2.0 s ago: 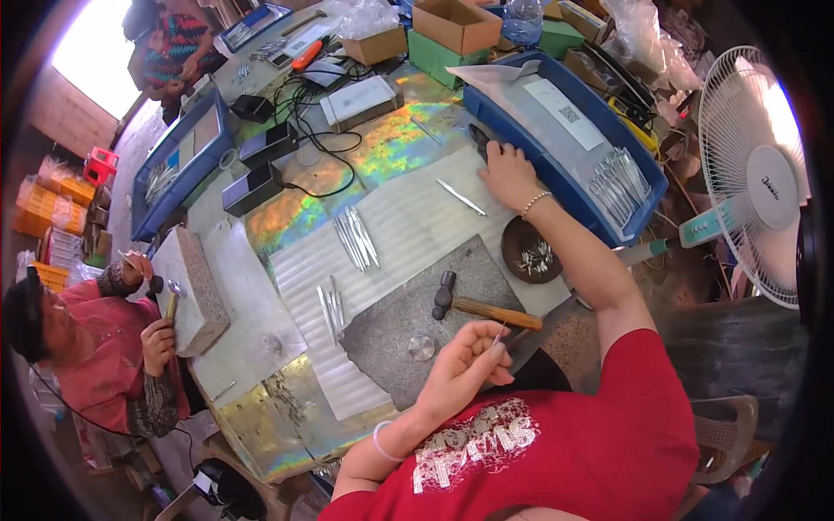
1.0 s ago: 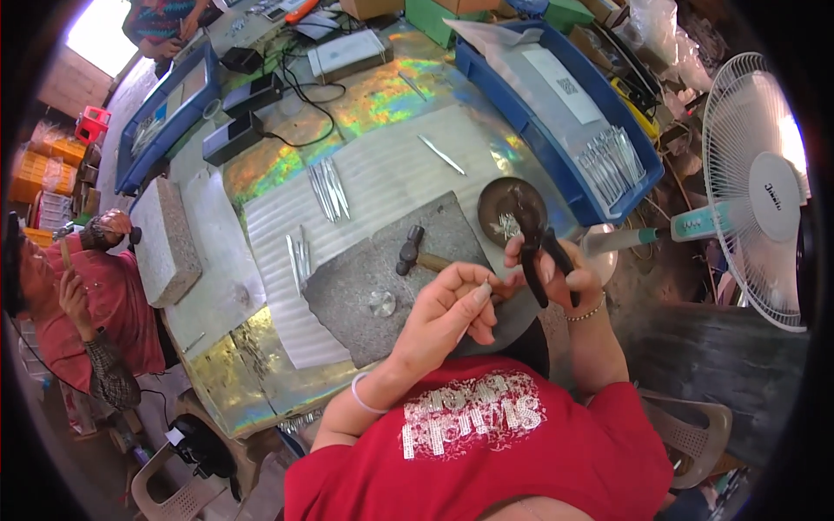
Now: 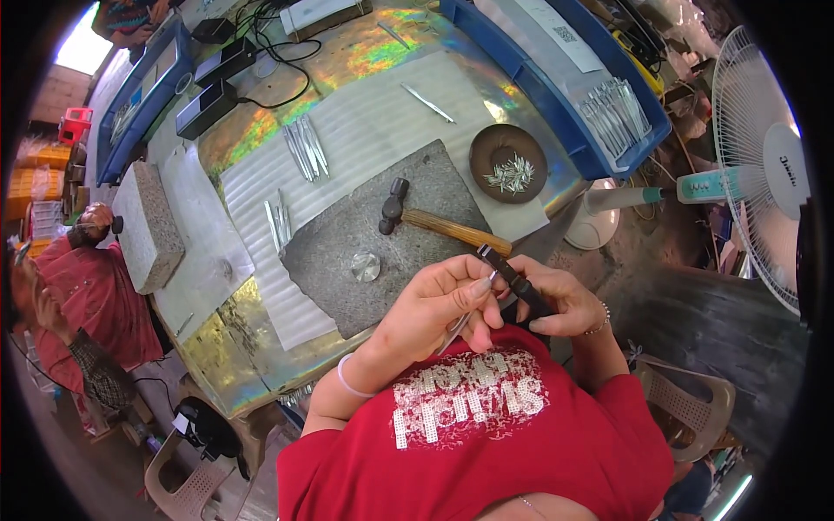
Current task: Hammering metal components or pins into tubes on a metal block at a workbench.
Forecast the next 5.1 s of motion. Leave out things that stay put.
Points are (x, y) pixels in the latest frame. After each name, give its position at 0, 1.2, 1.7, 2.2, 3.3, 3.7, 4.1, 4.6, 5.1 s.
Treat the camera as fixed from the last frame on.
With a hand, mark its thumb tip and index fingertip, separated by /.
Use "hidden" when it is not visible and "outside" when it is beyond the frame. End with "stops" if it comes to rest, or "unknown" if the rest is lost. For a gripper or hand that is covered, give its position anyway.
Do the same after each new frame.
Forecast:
black pliers: (513, 279) (499, 311) (503, 317) (501, 319) (481, 331) (486, 330) (500, 332) (475, 54) (449, 53)
slim silver metal tube: (467, 314) (453, 343) (458, 341) (457, 339) hidden hidden hidden hidden hidden
left hand: (481, 279)/(498, 284) (479, 310)/(485, 321) (483, 311)/(488, 323) (481, 308)/(486, 320) (466, 329)/(467, 341) (469, 319)/(465, 319) (458, 347)/(455, 344) (409, 336)/(410, 335) (363, 333)/(370, 330)
right hand: (537, 334)/(526, 322) (499, 340)/(487, 319) (496, 343)/(494, 325) (489, 345)/(492, 324) (477, 352)/(482, 327) (478, 344)/(483, 320) (491, 329)/(500, 319) (481, 83)/(508, 61) (453, 84)/(465, 51)

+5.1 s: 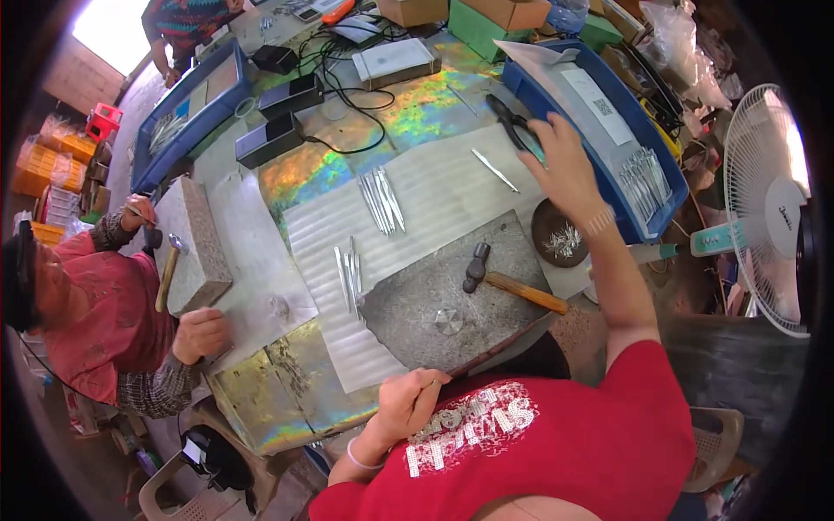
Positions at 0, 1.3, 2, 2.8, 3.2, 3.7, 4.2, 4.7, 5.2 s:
wooden-handled ball-peen hammer: (503, 283) (553, 217) (592, 203) (554, 237) (502, 295) (502, 296) (494, 285) (478, 292) (498, 295)
slim silver metal tube: hidden (386, 355) (392, 339) (420, 322) (427, 319) (426, 322) (411, 328) (381, 334) (402, 339)
left hand: (436, 381)/(445, 378) (375, 373)/(370, 367) (411, 363)/(406, 346) (437, 345)/(437, 330) (437, 331)/(448, 323) (435, 331)/(442, 324) (430, 333)/(433, 323) (412, 335)/(409, 327) (432, 333)/(435, 329)
right hand: (522, 158)/(534, 128) (557, 231)/(565, 227) (574, 217)/(578, 213) (540, 270)/(541, 260) (488, 338)/(477, 326) (482, 343)/(477, 328) (479, 318)/(469, 317) (472, 316)/(465, 301) (485, 321)/(481, 306)

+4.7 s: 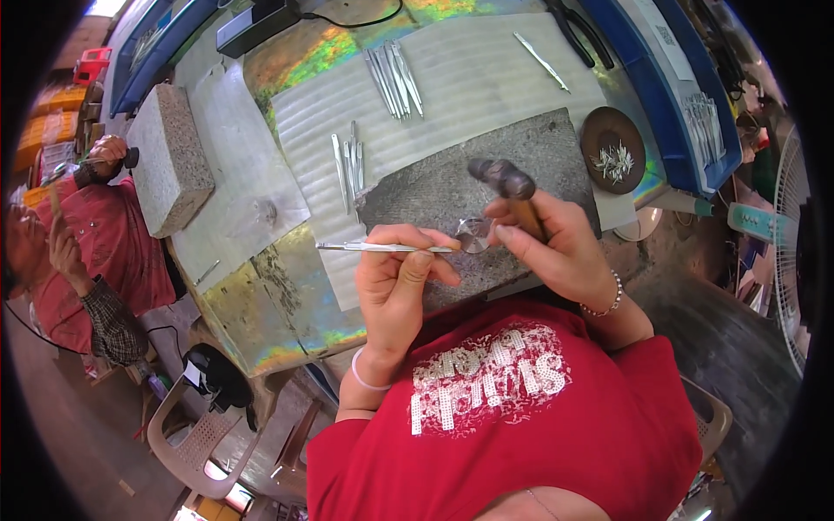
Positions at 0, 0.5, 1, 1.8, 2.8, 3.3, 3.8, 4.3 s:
wooden-handled ball-peen hammer: (517, 203) (539, 211) (540, 211) (539, 210) (592, 302) (557, 324) (554, 314) (587, 337)
slim silver metal tube: (384, 247) (411, 254) (417, 258) (459, 287) (492, 260) (482, 254) stops
left hand: (425, 251)/(422, 240) (451, 250)/(455, 245) (456, 250)/(455, 245) (461, 257)/(472, 245) (473, 258)/(479, 253) (476, 254)/(483, 247) (473, 255)/(481, 251) (469, 254)/(476, 249)
right hand: (506, 234)/(497, 212) (519, 242)/(516, 221) (520, 244)/(516, 221) (521, 244)/(516, 223) (594, 329)/(592, 285) (587, 340)/(578, 296) (594, 337)/(575, 293) (605, 350)/(602, 298)

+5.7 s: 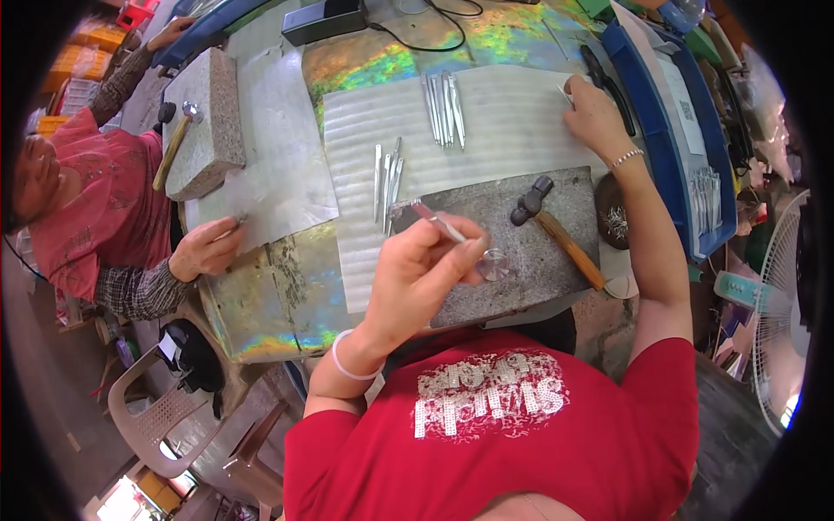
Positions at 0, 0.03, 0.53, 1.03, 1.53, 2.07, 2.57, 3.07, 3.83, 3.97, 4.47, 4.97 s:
slim silver metal tube: (450, 232) (456, 236) (510, 260) (529, 285) (534, 286) (521, 307) (523, 307) (467, 256) (514, 301) (510, 312) (504, 305) (457, 239)
slim silver metal tube: (568, 95) (575, 98) (544, 288) (538, 286) (542, 287) (532, 288) (533, 289) (592, 141) (573, 124) stops
left hand: (471, 239)/(476, 224) (471, 246)/(475, 226) (504, 282)/(512, 252) (513, 303)/(514, 288) (522, 309)/(517, 299) (542, 294)/(531, 293) (541, 295)/(533, 295) (468, 254)/(466, 239) (505, 318)/(500, 300) (505, 325)/(503, 304) (498, 312)/(497, 289) (406, 241)/(422, 225)
right hand: (578, 104)/(578, 92) (580, 104)/(582, 93) (550, 273)/(547, 261) (529, 298)/(537, 283) (534, 297)/(540, 295) (537, 243)/(545, 259) (538, 242)/(546, 258) (578, 91)/(581, 101) (522, 280)/(514, 273) (513, 282)/(506, 278) (500, 269)/(495, 265) (498, 248)/(496, 237)

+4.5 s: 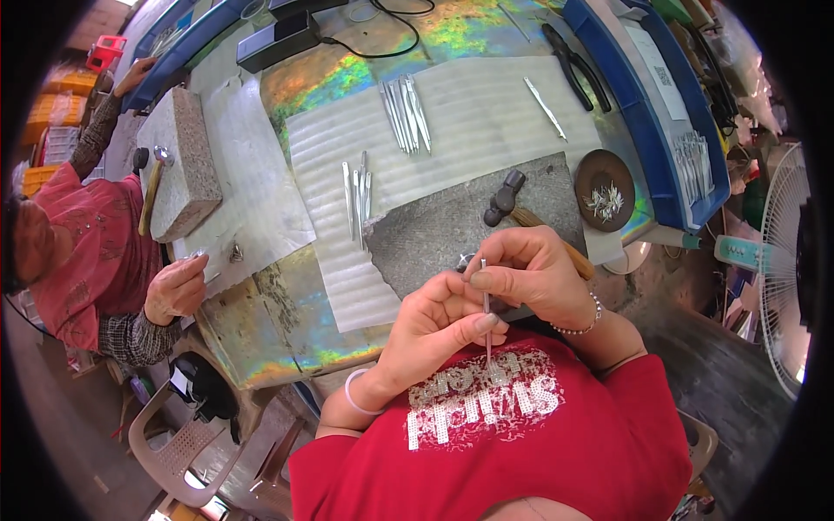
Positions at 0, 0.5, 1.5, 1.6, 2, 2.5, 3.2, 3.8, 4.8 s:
wooden-handled ball-peen hammer: (525, 218) (525, 218) (525, 218) (525, 218) (525, 218) (525, 218) (525, 218) (525, 218) (606, 174)
slim silver metal tube: (487, 313) (425, 254) (423, 175) (417, 168) (384, 119) (390, 124) (384, 117) stops
left hand: (484, 318)/(480, 294) (376, 262)/(392, 242) (392, 124)/(417, 138) (396, 117)/(415, 133) (396, 102)/(373, 91) (389, 112)/(374, 91) (371, 117)/(363, 92) (330, 189)/(327, 159) (406, 289)/(413, 279)
right hand: (477, 277)/(473, 272) (472, 257)/(468, 244) (508, 282)/(502, 274) (505, 282)/(500, 273) (499, 287)/(496, 275) (498, 282)/(497, 273) (497, 284)/(497, 273) (549, 258)/(552, 242) (606, 192)/(613, 191)

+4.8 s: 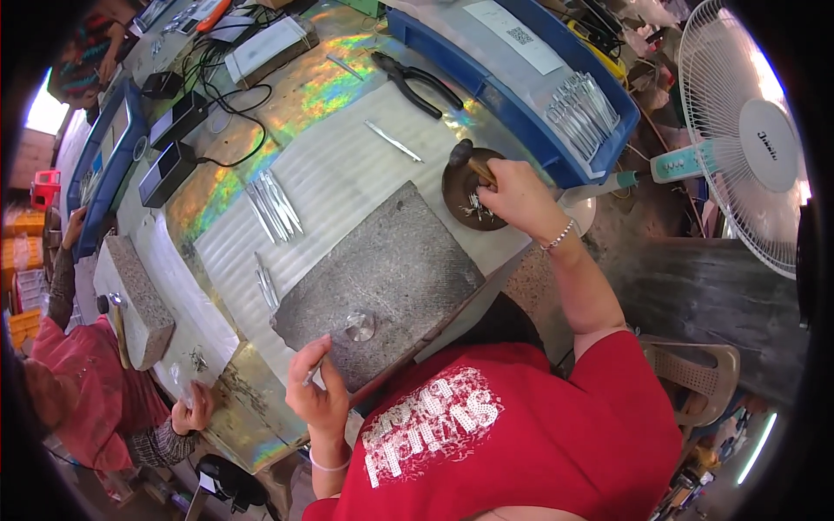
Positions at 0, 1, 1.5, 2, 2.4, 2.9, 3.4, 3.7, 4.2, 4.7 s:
wooden-handled ball-peen hammer: (480, 169) (511, 150) (421, 256) (388, 304) (377, 358) (360, 321) (394, 292) (409, 288) (409, 291) (370, 404)
slim silver metal tube: (313, 370) (305, 373) (314, 351) (336, 339) (335, 338) (294, 360) (318, 349) (323, 351) (335, 355) (382, 346)
left hand: (322, 356)/(320, 348) (324, 364)/(314, 354) (333, 354)/(337, 348) (329, 343)/(345, 332) (335, 339)/(347, 327) (307, 360)/(314, 353) (347, 340)/(350, 336) (349, 337)/(352, 335) (356, 343)/(354, 336) (380, 350)/(372, 336)
right hand: (485, 188)/(496, 181) (494, 171)/(494, 162) (405, 300)/(410, 298) (372, 342)/(373, 330) (377, 354)/(359, 338) (385, 334)/(359, 301) (411, 306)/(388, 274) (412, 313)/(394, 285) (408, 318)/(397, 295) (388, 390)/(362, 381)

